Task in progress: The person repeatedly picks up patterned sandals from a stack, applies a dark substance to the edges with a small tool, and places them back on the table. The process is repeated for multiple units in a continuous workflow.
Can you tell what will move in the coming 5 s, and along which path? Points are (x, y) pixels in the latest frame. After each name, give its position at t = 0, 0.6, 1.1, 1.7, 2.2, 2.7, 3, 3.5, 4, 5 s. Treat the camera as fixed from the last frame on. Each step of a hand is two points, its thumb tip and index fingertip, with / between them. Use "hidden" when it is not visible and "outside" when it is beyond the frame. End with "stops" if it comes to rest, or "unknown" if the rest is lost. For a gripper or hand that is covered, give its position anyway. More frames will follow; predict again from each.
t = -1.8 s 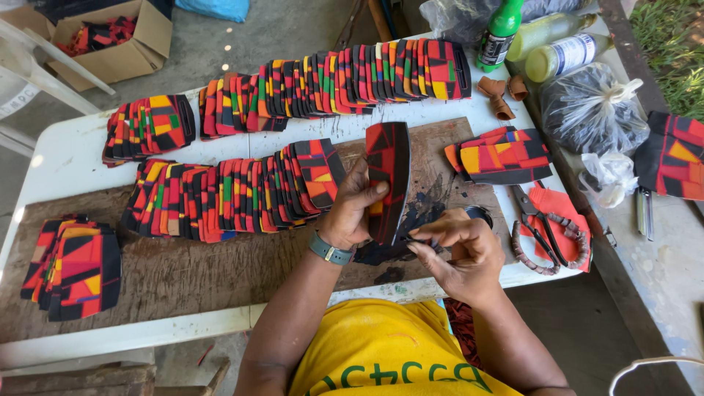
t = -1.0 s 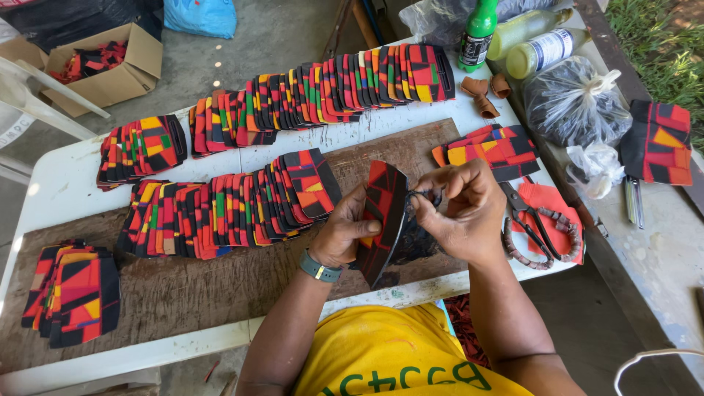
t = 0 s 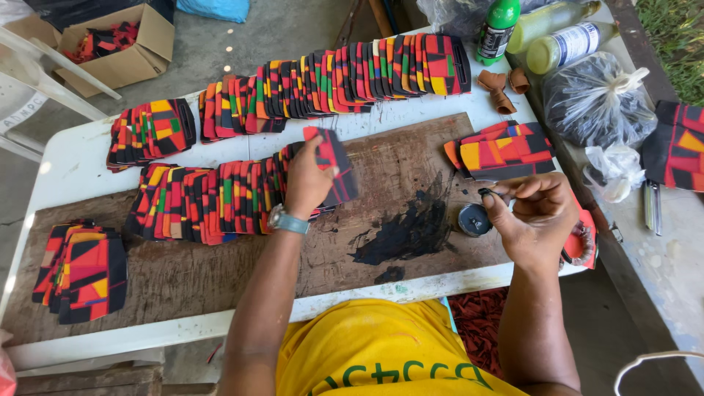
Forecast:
red and black patterned sandal strap: (332, 165) (314, 170) stops
patterned sandal strap with yellow corner: (506, 154) (510, 142) (446, 119) (354, 158) (364, 165) (353, 156) (350, 155) (352, 157) (363, 174) (381, 207)
small black-stained applicator: (489, 194) (538, 196) (477, 201) (467, 183) (421, 166) (410, 189) (411, 195) (407, 198) (407, 211) (426, 178)
left hand: (339, 167)/(320, 136) (489, 170)/(478, 132) (435, 139)/(422, 126) (373, 168)/(376, 142) (383, 173)/(382, 143) (375, 163)/(369, 135) (370, 163)/(364, 137) (372, 165)/(366, 134) (379, 183)/(376, 147) (381, 218)/(397, 179)
right hand: (490, 199)/(524, 191) (538, 199)/(574, 197) (472, 207)/(483, 195) (468, 191)/(488, 179) (420, 172)/(457, 161) (407, 194)/(438, 188) (410, 197)/(440, 194) (407, 204)/(439, 198) (411, 217)/(448, 212) (429, 178)/(470, 170)

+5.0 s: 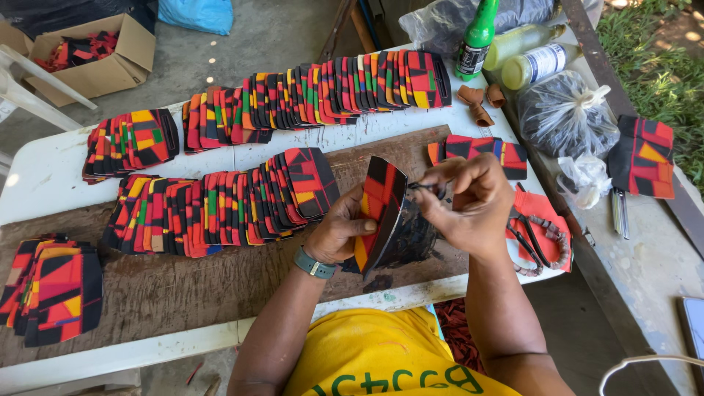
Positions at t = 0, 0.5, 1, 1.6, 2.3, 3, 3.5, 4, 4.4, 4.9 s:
patterned sandal strap with yellow corner: (381, 213) (380, 210) (381, 216) (378, 203) (364, 186) (360, 184) (360, 185) (373, 206) (372, 213) (323, 171)
small black-stained applicator: (419, 187) (412, 204) (423, 176) (408, 207) (397, 221) (396, 214) (390, 245) (402, 203) (417, 161) (480, 203)
left hand: (375, 226)/(390, 188) (375, 221)/(386, 185) (375, 227)/(389, 192) (374, 211)/(381, 174) (368, 194)/(364, 166) (367, 192)/(360, 164) (365, 194)/(362, 165) (369, 213)/(373, 179) (366, 225)/(375, 180) (332, 175)/(303, 145)
right hand: (422, 187)/(462, 179) (409, 208)/(446, 206) (424, 178)/(462, 176) (408, 208)/(445, 204) (395, 223)/(425, 225) (400, 220)/(426, 224) (386, 248)/(419, 247) (400, 208)/(436, 209) (418, 169)/(454, 164) (480, 207)/(513, 208)

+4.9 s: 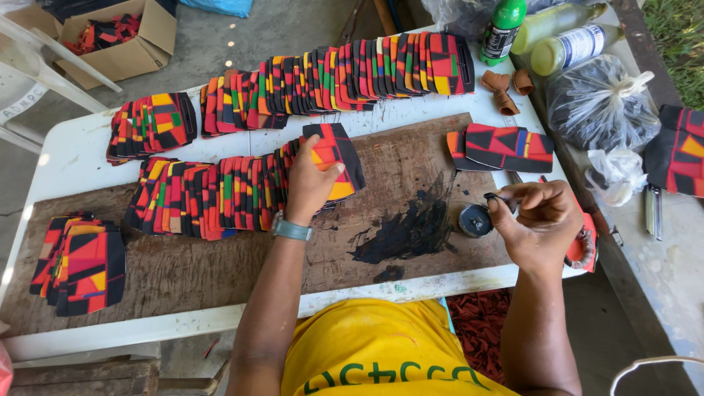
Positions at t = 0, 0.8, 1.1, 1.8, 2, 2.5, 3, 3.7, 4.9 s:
patterned sandal strap with blue stripe: (509, 147) (508, 139) (474, 103) (387, 147) (397, 148) (382, 157) (354, 150) (389, 205) (369, 167)
small black-stained applicator: (495, 198) (487, 206) (483, 198) (475, 176) (472, 169) (425, 168) (404, 226) (433, 159) (464, 206)
left hand: (343, 165)/(315, 133) (487, 151)/(476, 120) (454, 122)/(441, 111) (381, 162)/(376, 136) (391, 165)/(395, 137) (391, 170)/(393, 144) (373, 165)/(370, 138) (387, 215)/(403, 166) (369, 184)/(369, 154)
right hand: (495, 202)/(529, 205) (489, 210)/(507, 200) (470, 200)/(472, 195) (489, 204)/(499, 192) (475, 179)/(508, 167) (423, 175)/(466, 157) (403, 231)/(431, 229) (434, 168)/(476, 158) (464, 211)/(472, 194)

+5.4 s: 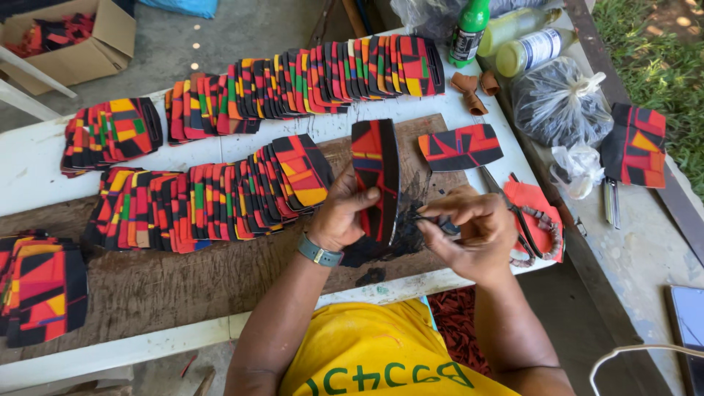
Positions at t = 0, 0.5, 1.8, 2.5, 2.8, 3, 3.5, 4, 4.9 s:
patterned sandal strap with blue stripe: (375, 181) (384, 197) (364, 174) (362, 163) (358, 165) (371, 189) (383, 212) (381, 211) (307, 159)
small black-stained applicator: (422, 218) (416, 200) (405, 177) (399, 208) (398, 228) (400, 208) (419, 168) (421, 160) (501, 208)
left hand: (378, 193)/(380, 158) (380, 208)/(389, 168) (366, 185)/(367, 159) (365, 177)/(365, 146) (362, 179)/(361, 146) (371, 198)/(376, 160) (376, 222)/(391, 173) (375, 223)/(389, 172) (309, 164)/(285, 129)
right hand: (426, 226)/(462, 217) (414, 206)/(453, 204) (409, 185)/(442, 177) (400, 218)/(430, 223) (398, 237)/(430, 233) (402, 216)/(437, 209) (420, 174)/(459, 167) (422, 167)/(461, 162) (503, 211)/(530, 209)

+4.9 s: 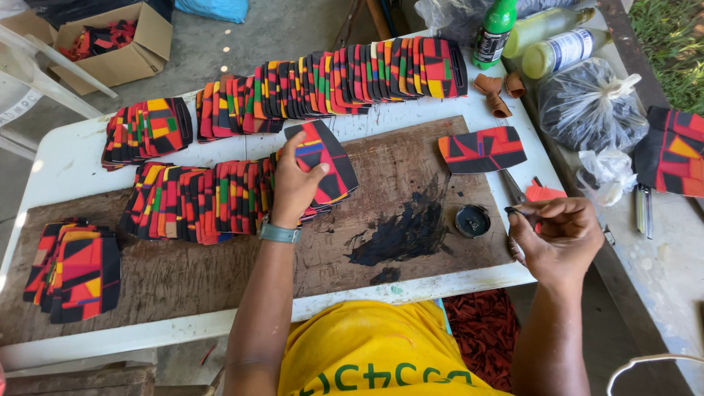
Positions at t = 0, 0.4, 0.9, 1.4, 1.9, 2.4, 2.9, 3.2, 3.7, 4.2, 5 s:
patterned sandal strap with orange tip: (482, 150) (482, 150) (479, 141) (376, 126) (386, 139) (393, 146) (372, 143) (384, 166) (396, 198) (370, 152) (378, 180)
small black-stained applicator: (516, 212) (516, 208) (473, 212) (472, 195) (471, 177) (427, 154) (407, 230) (410, 212) (439, 151) (406, 214) (420, 179)
left hand: (325, 165)/(303, 131) (346, 160)/(319, 117) (456, 155)/(440, 129) (384, 168)/(384, 141) (383, 161)/(385, 139) (391, 168)/(394, 141) (379, 162)/(377, 137) (386, 185)/(385, 143) (390, 208)/(403, 163) (378, 166)/(376, 136) (383, 190)/(391, 157)
right hand: (518, 215)/(546, 214) (518, 212)/(547, 207) (474, 215)/(486, 200) (469, 206)/(467, 190) (470, 184)/(491, 167) (430, 161)/(462, 145) (407, 234)/(437, 229) (411, 218)/(446, 214) (437, 153)/(474, 141) (409, 223)/(441, 215) (417, 187)/(455, 176)

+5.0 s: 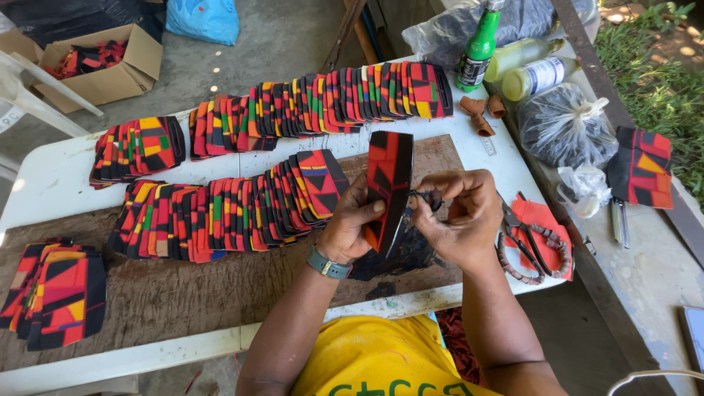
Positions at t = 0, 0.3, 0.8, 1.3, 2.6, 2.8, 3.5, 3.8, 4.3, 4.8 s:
patterned sandal strap with orange tip: (387, 192) (393, 205) (377, 173) (383, 185) (385, 199) (384, 207) (340, 214) (300, 242) (305, 237) (290, 232)
small black-stained applicator: (418, 194) (433, 178) (410, 225) (409, 207) (417, 197) (424, 180) (488, 179) (519, 187) (493, 187) (453, 194)
left hand: (381, 204)/(388, 172) (386, 218)/(395, 174) (376, 185)/(376, 154) (380, 197)/(382, 165) (379, 208)/(386, 174) (377, 219)/(387, 176) (334, 225)/(334, 194) (299, 252)/(292, 225) (299, 248)/(284, 210) (287, 241)/(281, 213)
right hand: (415, 201)/(452, 191) (429, 184)/(466, 173) (411, 233)/(443, 227) (408, 213)/(441, 205) (415, 204)/(453, 197) (421, 186)/(459, 179) (489, 185)/(516, 176) (522, 195)/(543, 192) (486, 181)/(503, 174) (460, 203)/(478, 199)

